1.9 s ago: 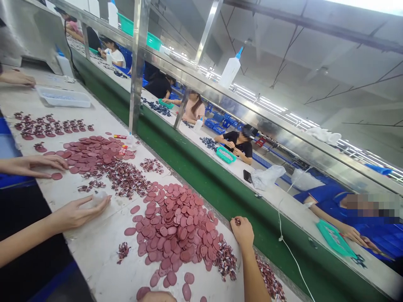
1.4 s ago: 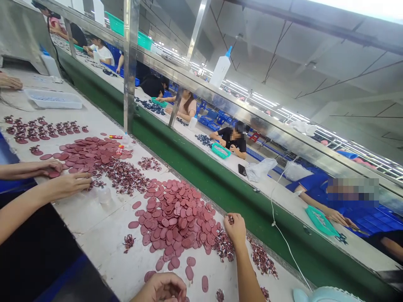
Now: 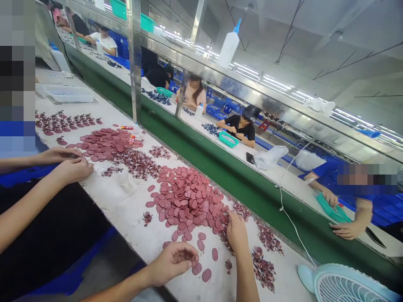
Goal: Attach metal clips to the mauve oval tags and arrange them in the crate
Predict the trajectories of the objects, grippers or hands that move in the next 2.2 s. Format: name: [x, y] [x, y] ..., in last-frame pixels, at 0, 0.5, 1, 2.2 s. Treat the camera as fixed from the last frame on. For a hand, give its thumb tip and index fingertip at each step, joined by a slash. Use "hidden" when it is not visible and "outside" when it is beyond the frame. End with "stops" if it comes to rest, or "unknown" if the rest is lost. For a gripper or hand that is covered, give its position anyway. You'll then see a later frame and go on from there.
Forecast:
bunch of metal clips: [225, 238] [223, 258] [220, 276] [229, 281]
right hand: [225, 217]/[226, 212] [225, 235]/[225, 230] [217, 251]/[214, 242] [237, 246]/[231, 242]

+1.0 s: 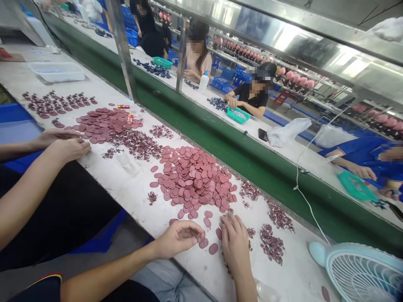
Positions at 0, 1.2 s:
bunch of metal clips: [228, 250] [237, 254]
right hand: [225, 228]/[222, 219] [246, 223]/[239, 220]

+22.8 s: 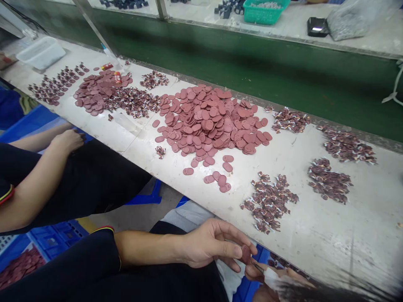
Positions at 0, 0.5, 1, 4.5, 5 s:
mauve oval tag: [246, 253] [244, 247] [229, 221] hidden outside
left hand: [243, 256]/[248, 248] [240, 254]/[245, 241] [226, 223]/[232, 216] [224, 183]/[240, 179] [227, 184]/[235, 174]

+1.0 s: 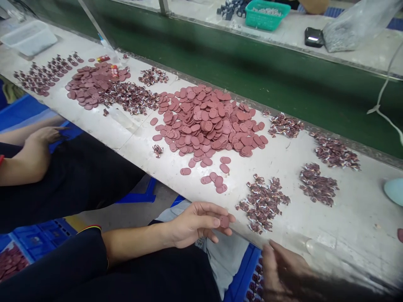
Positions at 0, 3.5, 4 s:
mauve oval tag: [224, 221] hidden outside
left hand: [222, 223]/[227, 216] [221, 184]/[236, 181] [224, 186]/[232, 176]

